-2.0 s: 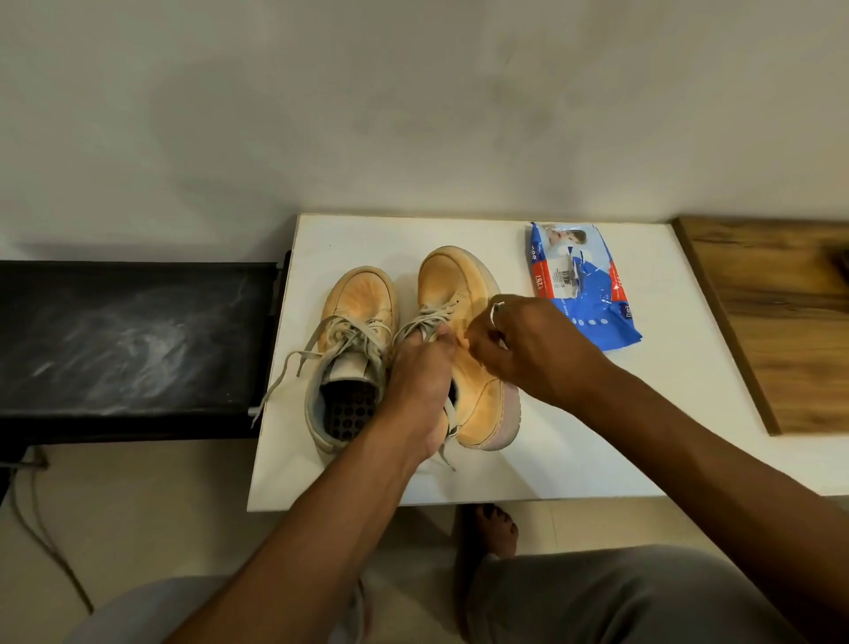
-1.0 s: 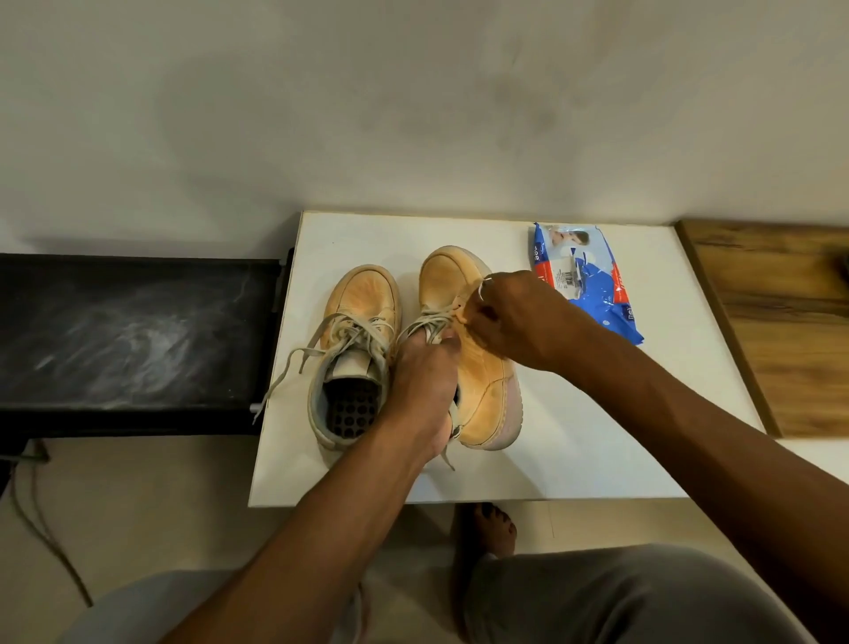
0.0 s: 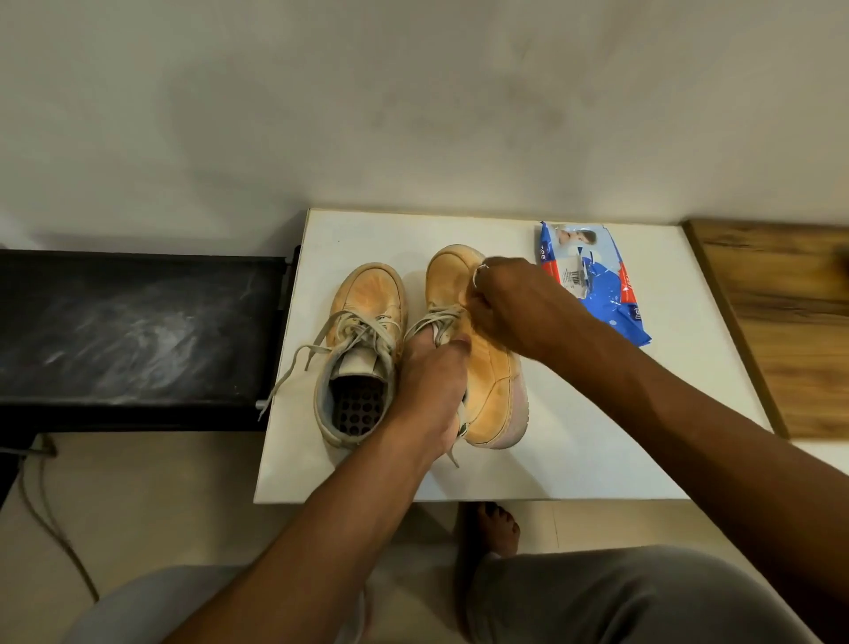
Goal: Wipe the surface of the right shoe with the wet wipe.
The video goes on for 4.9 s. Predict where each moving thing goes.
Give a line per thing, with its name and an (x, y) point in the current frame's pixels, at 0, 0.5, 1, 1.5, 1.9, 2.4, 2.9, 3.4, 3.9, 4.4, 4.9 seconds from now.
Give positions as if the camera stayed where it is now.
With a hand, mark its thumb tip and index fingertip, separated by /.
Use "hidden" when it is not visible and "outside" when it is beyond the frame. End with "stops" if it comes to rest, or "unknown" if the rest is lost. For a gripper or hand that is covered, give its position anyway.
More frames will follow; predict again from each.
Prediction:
small crumpled orange-stained wet wipe: (467, 305) (482, 310) (479, 307) (488, 313) (493, 362) (483, 377) (484, 361) (476, 351) (469, 346) (464, 353) (477, 403)
left hand: (463, 335)/(468, 315) (470, 336)/(467, 314) (465, 337)/(465, 316) (466, 336)/(464, 315) (461, 339)/(457, 317) (448, 310)/(467, 316) (438, 314)/(468, 319) stops
right hand: (470, 297)/(478, 299) (482, 311)/(491, 313) (482, 300)/(493, 309) (490, 310)/(499, 312) (498, 358)/(505, 359) (494, 378)/(488, 372) (490, 359)/(489, 356) (482, 348)/(480, 346) (476, 343)/(477, 342) (472, 355)/(472, 353) (481, 402)/(482, 405)

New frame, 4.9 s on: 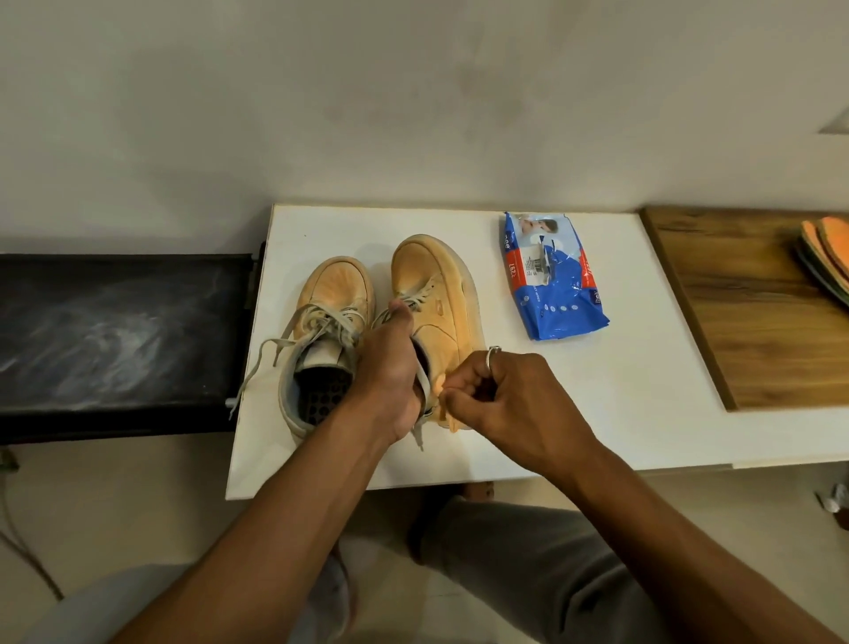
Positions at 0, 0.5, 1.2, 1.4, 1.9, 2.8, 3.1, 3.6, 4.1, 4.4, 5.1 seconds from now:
small crumpled orange-stained wet wipe: (440, 388) (438, 377) (434, 330) (423, 356) (440, 351) (451, 349) (463, 372) (453, 363) (450, 355) (461, 309) (468, 341)
left hand: (402, 300)/(420, 308) (400, 304)/(425, 310) (393, 302)/(426, 306) (391, 305)/(431, 310) (392, 301)/(425, 307) (396, 299)/(428, 308) (441, 316)/(434, 314) (431, 321)/(432, 312) stops
right hand: (444, 387)/(446, 390) (442, 377)/(443, 382) (438, 327)/(440, 329) (429, 351)/(424, 349) (447, 348)/(452, 353) (457, 348)/(465, 352) (468, 378)/(475, 377) (458, 364)/(466, 365) (457, 353)/(467, 354) (470, 312)/(469, 311) (475, 331)/(481, 334)

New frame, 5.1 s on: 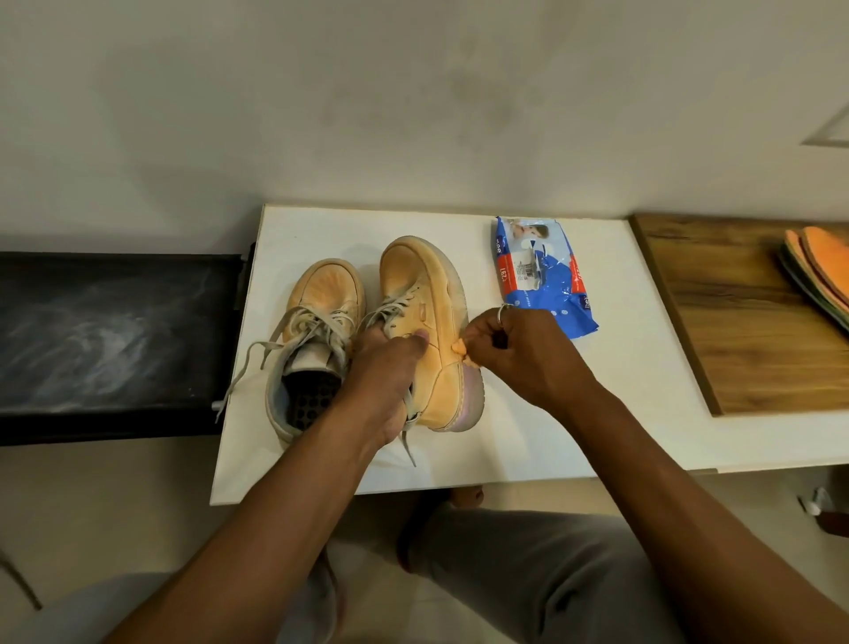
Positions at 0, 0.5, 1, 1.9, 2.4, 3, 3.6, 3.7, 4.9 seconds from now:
small crumpled orange-stained wet wipe: (459, 347) (452, 315) (452, 319) (447, 338) (436, 332) (442, 326) (428, 265) (428, 267) (407, 243)
right hand: (466, 336)/(472, 339) (453, 308)/(461, 306) (454, 310)/(456, 306) (451, 330)/(450, 325) (438, 319)/(443, 320) (447, 318)/(442, 305) (438, 249)/(437, 246) (438, 253)/(437, 250) (412, 233)/(409, 231)

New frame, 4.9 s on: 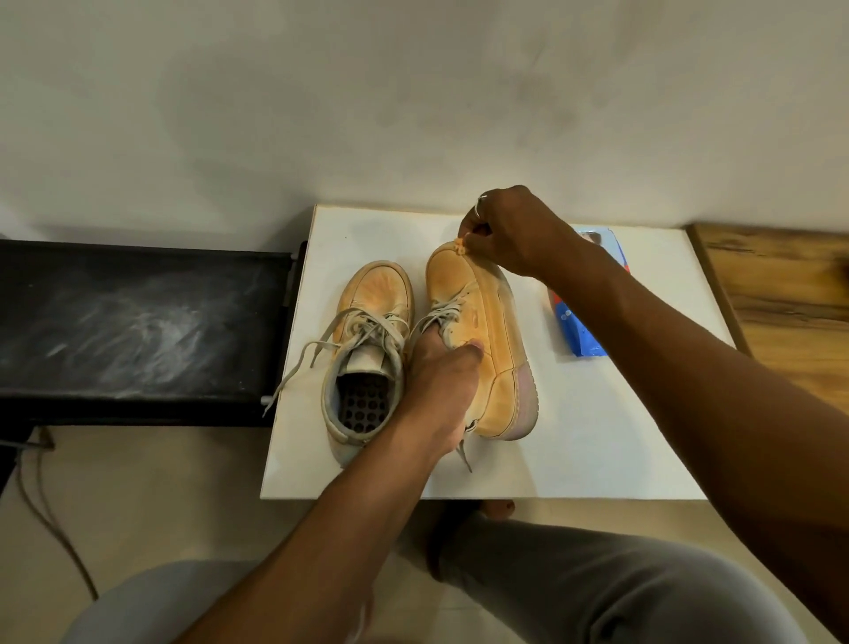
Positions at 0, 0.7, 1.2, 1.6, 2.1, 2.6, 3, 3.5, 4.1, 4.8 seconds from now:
small crumpled orange-stained wet wipe: (460, 246) (465, 262) (467, 252) (492, 319) (488, 314) (485, 352) (488, 368) (496, 382) (468, 380) (461, 352)
left hand: (481, 340)/(455, 314) (481, 339)/(462, 313) (479, 337)/(457, 313) (478, 339)/(464, 317) (482, 344)/(470, 311) (478, 344)/(461, 312) (476, 343)/(457, 314) (478, 342)/(458, 314) (445, 305)/(482, 317) (439, 306)/(483, 315)
right hand: (467, 236)/(462, 234) (468, 247)/(467, 244) (475, 237)/(475, 236) (496, 308)/(502, 308) (491, 303)/(491, 296) (491, 341)/(499, 339) (492, 354)/(502, 355) (500, 375)/(505, 370) (476, 367)/(472, 369) (469, 353)/(462, 348)

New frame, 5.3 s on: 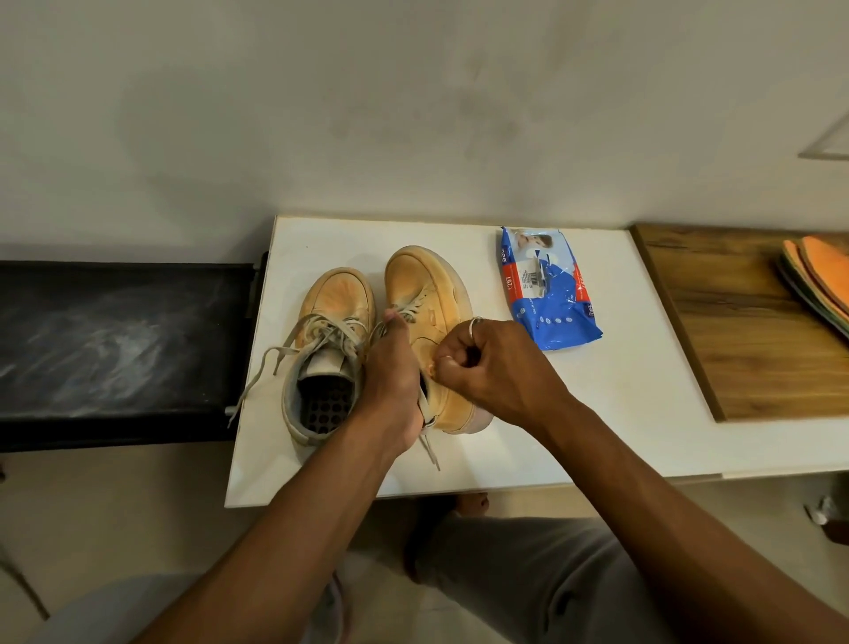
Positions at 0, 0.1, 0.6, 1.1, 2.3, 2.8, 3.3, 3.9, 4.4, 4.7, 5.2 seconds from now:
small crumpled orange-stained wet wipe: (431, 368) (434, 345) (419, 351) (441, 385) (433, 382) (441, 372) (439, 348) (418, 360) (437, 380) (461, 373) (462, 380)
left hand: (392, 308)/(436, 312) (393, 307)/(433, 311) (387, 311)/(434, 315) (385, 307)/(421, 313) (402, 312)/(430, 319) (399, 310)/(432, 317) (400, 308)/(425, 316) (396, 311)/(428, 319) (397, 311)/(434, 318) (463, 350)/(448, 346) (455, 367)/(443, 388)
right hand: (436, 358)/(438, 361) (440, 341)/(443, 344) (426, 347)/(426, 345) (448, 376)/(455, 378) (444, 372)/(436, 372) (445, 361)/(448, 364) (445, 339)/(451, 343) (426, 353)/(422, 355) (444, 373)/(441, 376) (465, 369)/(466, 363) (468, 372)/(474, 366)

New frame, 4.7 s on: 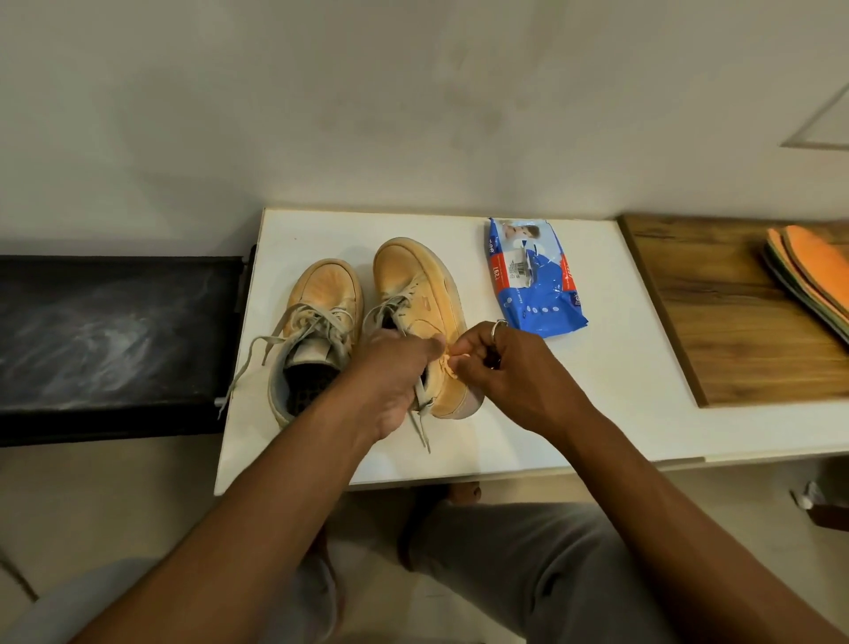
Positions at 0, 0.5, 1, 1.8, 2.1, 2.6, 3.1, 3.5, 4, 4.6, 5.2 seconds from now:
tan lace-up shoe: (422, 325) (415, 326) (414, 327) (412, 325) (424, 311) (446, 285) (449, 286) (454, 282) (484, 283) (472, 272) (447, 263)
small crumpled orange-stained wet wipe: (447, 361) (449, 368) (442, 392) (446, 368) (476, 341) (492, 300) (469, 315) (500, 301) (512, 291) (497, 277) (464, 264)
tan lace-up shoe: (316, 347) (316, 347) (316, 347) (316, 347) (316, 347) (316, 347) (316, 347) (316, 347) (370, 320) (372, 384) (372, 384)
left hand: (449, 338)/(436, 335) (441, 354)/(430, 376) (430, 350)/(424, 355) (434, 344)/(433, 344) (437, 312)/(445, 318) (468, 317)/(462, 292) (464, 325)/(472, 304) (459, 323)/(461, 300) (459, 300)/(474, 284) (493, 306)/(472, 287) (440, 279)/(445, 263)
right hand: (451, 357)/(452, 351) (454, 360)/(460, 355) (449, 384)/(456, 380) (452, 362)/(457, 359) (484, 335)/(490, 336) (503, 303)/(510, 289) (480, 318)/(483, 308) (508, 309)/(510, 298) (527, 301)/(535, 285) (513, 287)/(521, 271) (482, 268)/(486, 253)

